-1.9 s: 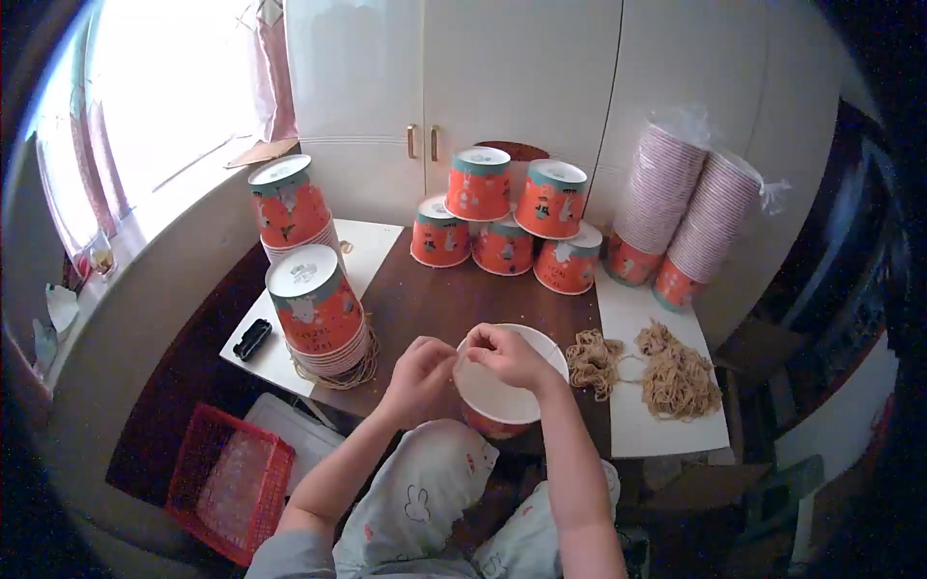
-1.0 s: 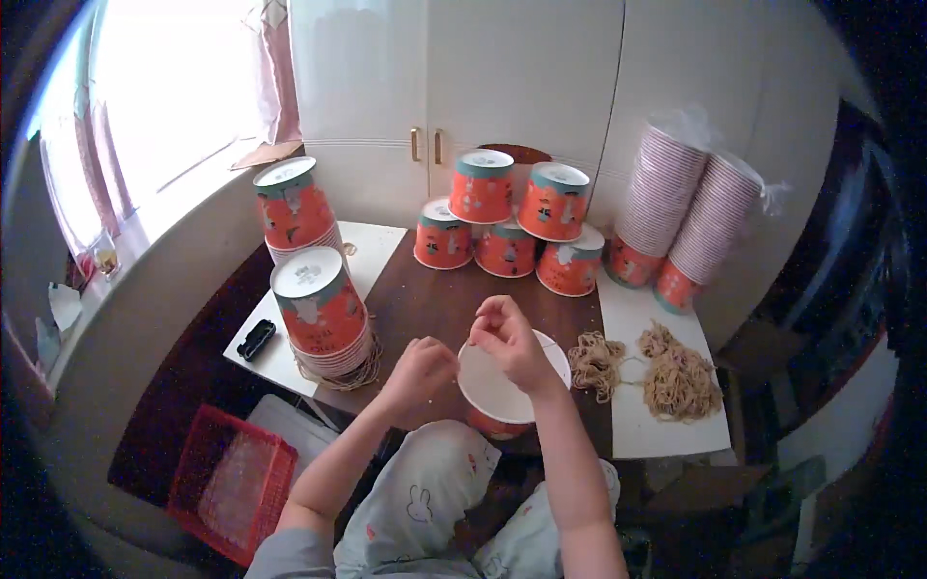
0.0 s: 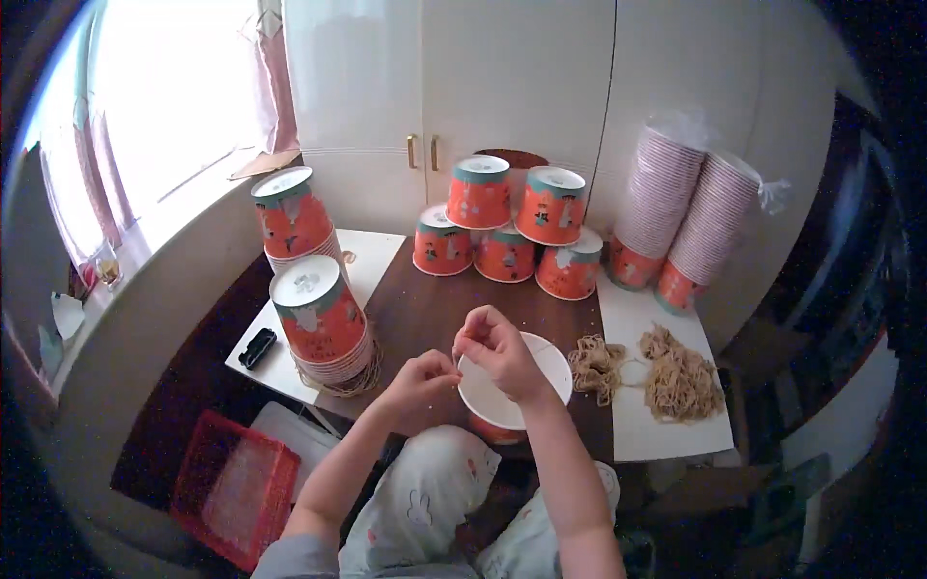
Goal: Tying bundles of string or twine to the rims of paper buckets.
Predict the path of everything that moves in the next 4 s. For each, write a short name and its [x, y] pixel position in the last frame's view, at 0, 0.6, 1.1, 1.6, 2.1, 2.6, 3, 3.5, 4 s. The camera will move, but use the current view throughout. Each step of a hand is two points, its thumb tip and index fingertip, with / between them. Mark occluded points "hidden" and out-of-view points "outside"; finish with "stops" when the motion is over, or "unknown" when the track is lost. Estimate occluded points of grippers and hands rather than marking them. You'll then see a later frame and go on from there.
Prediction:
orange paper bucket with white interior: [513, 389] [514, 385] [511, 386] [506, 376] [510, 375] [506, 367] [509, 366] [511, 370] [531, 386]
length of tan twine: [458, 362] [493, 356] [569, 357] [560, 354] [505, 344] [477, 361] [475, 360] [499, 354] [510, 362]
left hand: [455, 379]/[454, 377] [455, 372]/[458, 368] [511, 340]/[512, 325] [460, 360]/[456, 344] [493, 366]/[497, 351] [469, 364]/[464, 360] [465, 361]/[462, 353] [471, 355]/[474, 328] [468, 405]/[481, 389]
right hand: [461, 340]/[468, 329] [525, 326]/[523, 307] [673, 357]/[660, 333] [565, 315]/[559, 309] [509, 328]/[513, 323] [514, 362]/[513, 338] [481, 367]/[481, 358] [496, 357]/[499, 352] [521, 360]/[525, 357]

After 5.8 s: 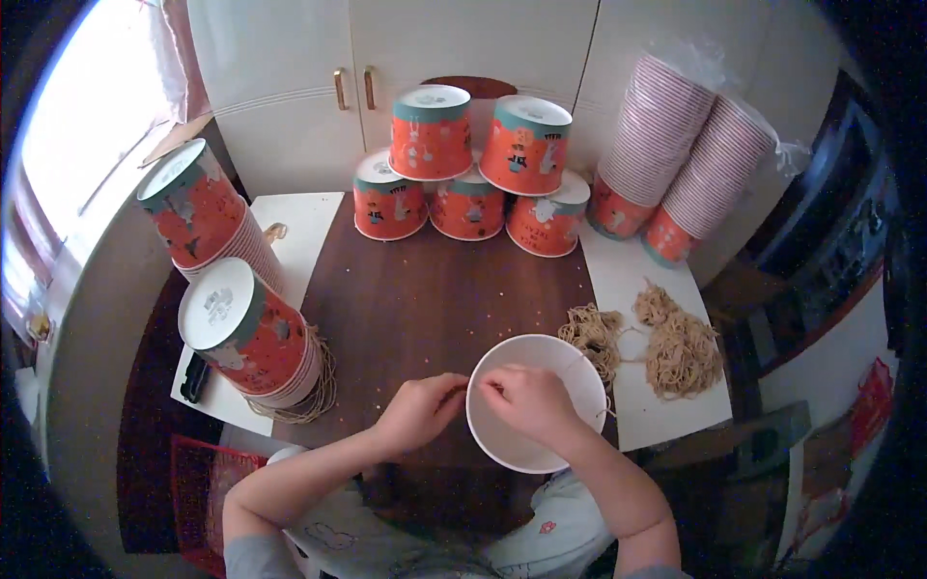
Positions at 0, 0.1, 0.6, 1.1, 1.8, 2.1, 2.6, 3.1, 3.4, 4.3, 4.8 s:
orange paper bucket with white interior: [536, 402] [535, 401] [535, 402] [514, 384] stops
length of tan twine: [477, 385] [474, 384] [455, 381] [439, 406] [468, 387] [466, 387] [447, 411] [453, 393] stops
left hand: [461, 398]/[468, 380] [462, 394]/[467, 381] [419, 376]/[423, 376] [394, 366]/[397, 373] [462, 400]/[466, 398] [460, 397]/[463, 397] [449, 386]/[444, 383] [447, 406]/[438, 378] [437, 401]/[432, 374] [435, 397]/[440, 385] [441, 406]/[447, 389]
right hand: [486, 386]/[491, 386] [483, 386]/[487, 385] [471, 414]/[491, 387] [468, 443]/[476, 414] [492, 396]/[485, 392] [479, 399]/[479, 392] [455, 433]/[461, 427] [455, 410]/[456, 378] [455, 405]/[455, 383] [459, 401]/[471, 384] [459, 398]/[471, 385]

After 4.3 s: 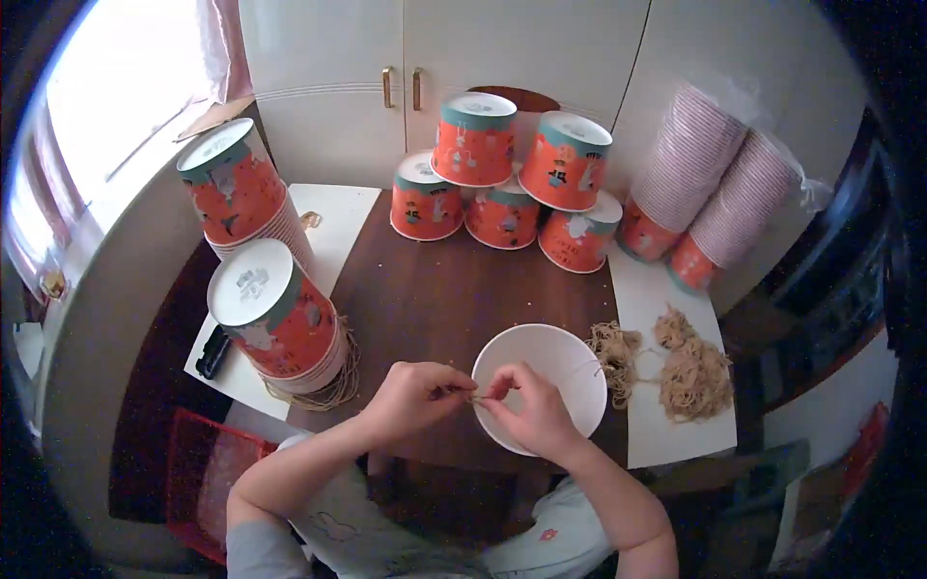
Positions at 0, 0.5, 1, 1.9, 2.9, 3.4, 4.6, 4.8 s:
left hand: [460, 396]/[466, 385] [465, 405]/[473, 389] [468, 400]/[466, 395] [471, 399]/[476, 404] [460, 380]/[459, 381] [472, 404]/[470, 400] [470, 395]/[469, 394] [471, 396]/[469, 390]
right hand: [483, 402]/[497, 386] [483, 399]/[497, 387] [484, 400]/[495, 390] [481, 408]/[483, 401] [487, 402]/[489, 395] stops

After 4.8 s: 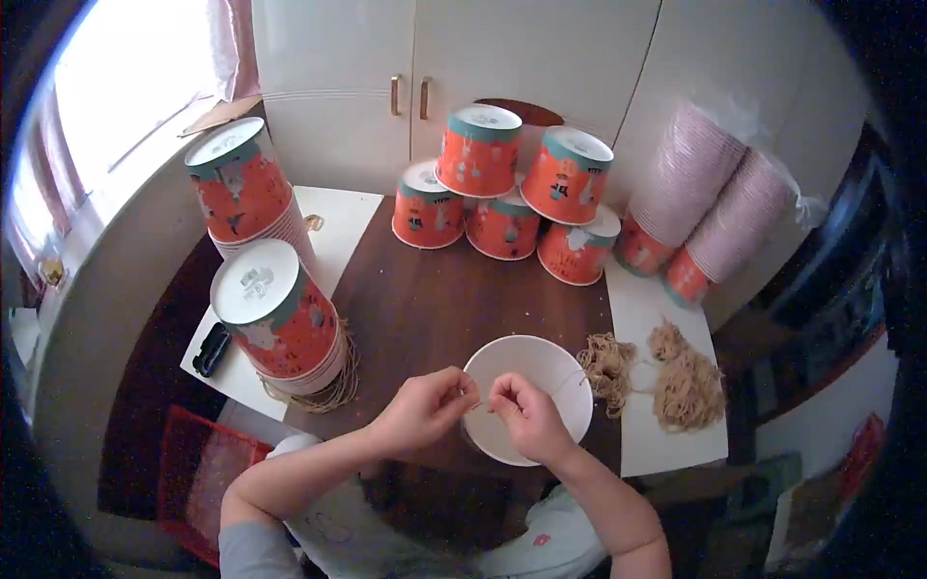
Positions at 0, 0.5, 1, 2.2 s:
length of tan twine: [484, 402] [482, 406] [506, 390] [502, 415]
left hand: [472, 400]/[470, 395] [476, 412]/[469, 404] [466, 412]/[462, 404] [473, 426]/[476, 418]
right hand: [490, 398]/[493, 397] [487, 400]/[500, 379] [541, 374]/[566, 362] [538, 389]/[556, 376]

